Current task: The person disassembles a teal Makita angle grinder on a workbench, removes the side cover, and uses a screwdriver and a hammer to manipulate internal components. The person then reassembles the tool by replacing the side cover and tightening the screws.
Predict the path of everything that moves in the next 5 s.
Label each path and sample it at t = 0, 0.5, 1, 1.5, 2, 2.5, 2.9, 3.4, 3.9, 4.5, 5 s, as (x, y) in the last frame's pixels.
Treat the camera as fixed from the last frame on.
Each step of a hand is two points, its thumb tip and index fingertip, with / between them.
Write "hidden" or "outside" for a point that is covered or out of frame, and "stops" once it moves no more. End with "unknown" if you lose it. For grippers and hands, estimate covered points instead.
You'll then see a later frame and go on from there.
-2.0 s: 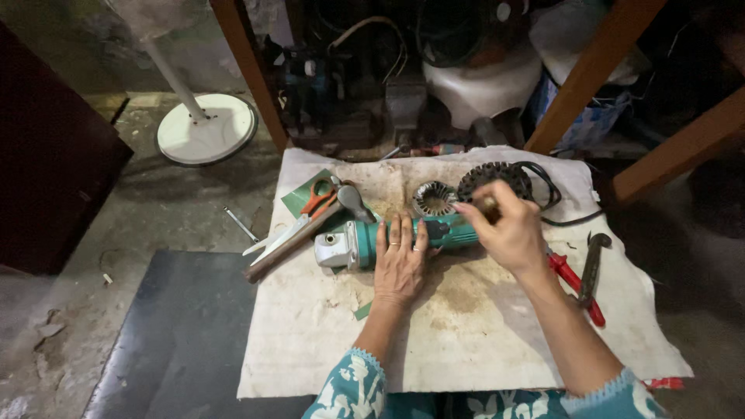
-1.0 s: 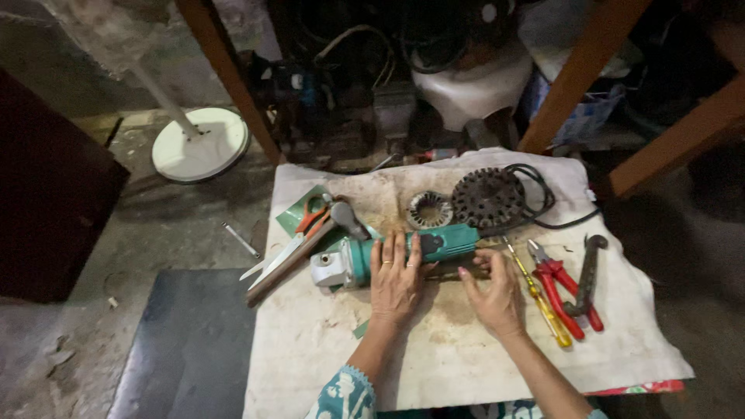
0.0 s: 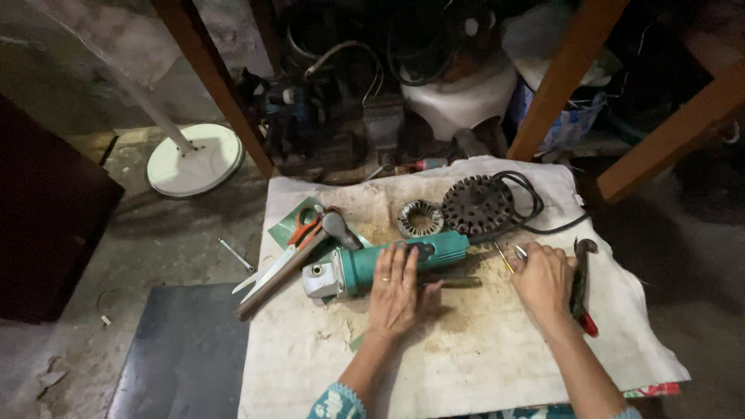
small olive-handled screwdriver: (452, 283) (452, 283) (452, 283) (450, 286) (468, 222) (433, 214) (433, 220) (433, 225) (429, 230) stops
yellow-handled screwdriver: (510, 267) (493, 295) (483, 294) stops
red-handled pliers: (559, 289) (451, 335) hidden hidden hidden hidden hidden hidden hidden hidden hidden
left hand: (448, 308)/(408, 250) (481, 348)/(466, 325) (392, 410)/(378, 387) (436, 266)/(406, 231) (432, 267)/(404, 234) (435, 272)/(404, 233) (432, 269)/(404, 234) (433, 269)/(404, 234) (423, 271)/(405, 234) (433, 273)/(405, 233) (435, 271)/(406, 233)
right hand: (515, 258)/(527, 252) (482, 284)/(476, 260) (477, 285)/(481, 276) (457, 293)/(464, 282) (464, 229)/(466, 218) (427, 217)/(430, 201) (428, 222)/(433, 208) (420, 230)/(434, 218) (419, 220)/(437, 208) (437, 230)/(430, 220) (428, 230)/(432, 217)

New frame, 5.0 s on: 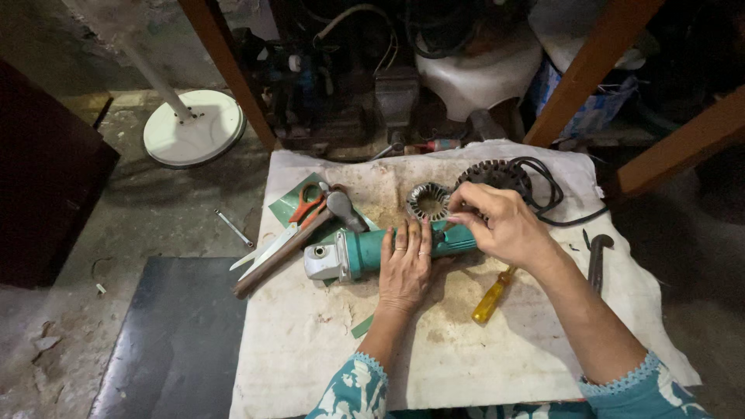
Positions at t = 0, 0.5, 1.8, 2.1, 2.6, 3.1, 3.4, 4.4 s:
right hand: (452, 217)/(458, 203) (443, 215)/(468, 209) (441, 199)/(462, 192) (452, 212)/(441, 191) (443, 200)/(462, 203) (451, 215)/(438, 197) (445, 211)/(447, 201) (445, 214)/(438, 198)

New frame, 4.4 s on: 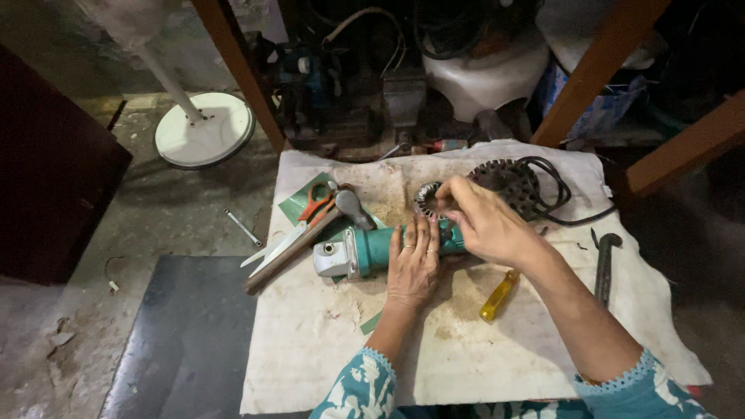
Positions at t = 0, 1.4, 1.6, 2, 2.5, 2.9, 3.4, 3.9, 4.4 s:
left hand: (459, 259)/(432, 215) (458, 257)/(432, 215) (459, 259)/(431, 215) (455, 256)/(431, 215) (461, 258)/(429, 214) (457, 258)/(431, 216) (459, 259)/(431, 217) (445, 248)/(429, 212) (441, 251)/(429, 212)
right hand: (454, 211)/(447, 195) (462, 226)/(461, 219) (454, 219)/(465, 213) (461, 218)/(462, 213) (458, 223)/(459, 216) (452, 217)/(466, 206) (442, 211)/(432, 201) (446, 161)/(419, 177) (432, 179)/(417, 197)

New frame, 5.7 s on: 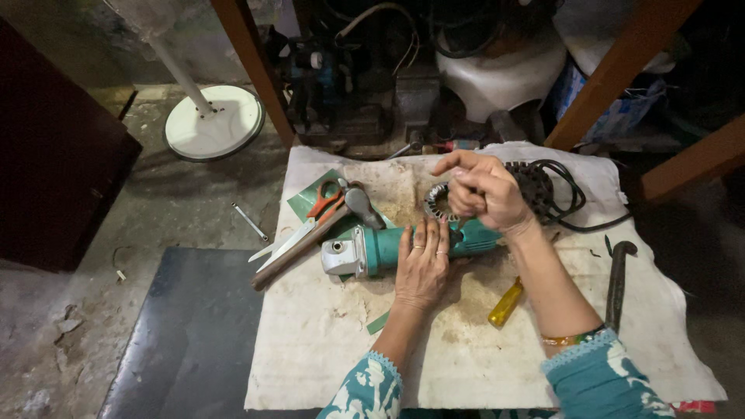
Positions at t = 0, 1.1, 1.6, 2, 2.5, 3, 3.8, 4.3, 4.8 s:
small olive-handled screwdriver: (462, 220) (476, 207) (469, 216) (474, 218) (482, 221) (479, 216) stops
left hand: (469, 262)/(440, 217) (467, 259)/(441, 216) (449, 255)/(442, 217) (463, 273)/(454, 230) (471, 236)/(467, 222) (472, 233)/(473, 227) (471, 231)/(466, 227) (469, 232)/(467, 222) (468, 246)/(463, 224)
right hand: (460, 172)/(437, 172) (493, 178)/(480, 216) (497, 174)/(470, 202) (453, 185)/(437, 207) (513, 174)/(481, 200) (468, 180)/(466, 205) (485, 165)/(471, 202) (496, 162)/(476, 194) (494, 165)/(477, 202)

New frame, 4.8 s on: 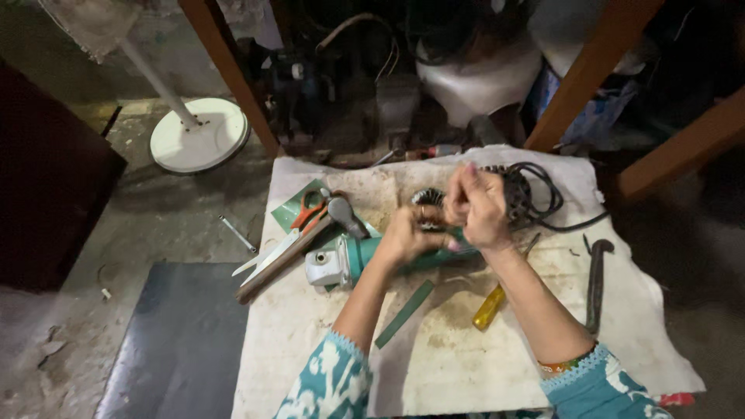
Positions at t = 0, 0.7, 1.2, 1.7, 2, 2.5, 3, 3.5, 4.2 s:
small olive-handled screwdriver: (458, 218) (448, 226) (445, 226) (451, 223) (451, 222) (451, 222) (463, 239) (471, 301) (472, 296)
yellow-handled screwdriver: (496, 297) (496, 297) (496, 297) (496, 297) (496, 297) (496, 297) (496, 297) (522, 273) (529, 231)
left hand: (454, 245)/(450, 224) (447, 264)/(426, 221) stops
right hand: (474, 164)/(459, 201) (445, 176)/(442, 206) (442, 184)/(444, 219) (462, 179)/(452, 212) (470, 174)/(454, 206) (477, 172)/(456, 200) (468, 209)/(460, 237) (489, 313)/(469, 297) (548, 221)/(576, 180)

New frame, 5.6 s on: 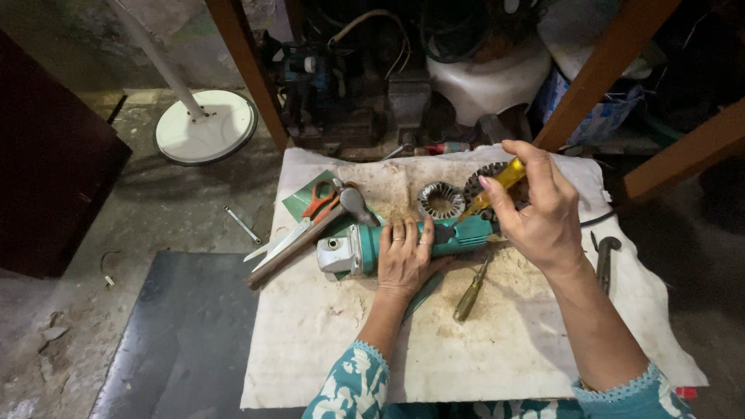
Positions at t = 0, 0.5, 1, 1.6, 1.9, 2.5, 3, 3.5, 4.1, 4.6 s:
yellow-handled screwdriver: (488, 194) (494, 200) (499, 207) (488, 192) (491, 194) (481, 190) (481, 193) (486, 185) (485, 194) (473, 197)
right hand: (486, 180)/(508, 144) (493, 189)/(515, 153) (501, 195)/(523, 161) (478, 176)/(504, 155) (485, 166)/(507, 174) (514, 131)/(513, 179) (533, 143)/(508, 175) (555, 108)/(520, 159) (549, 132)/(518, 174) (517, 137)/(499, 179)

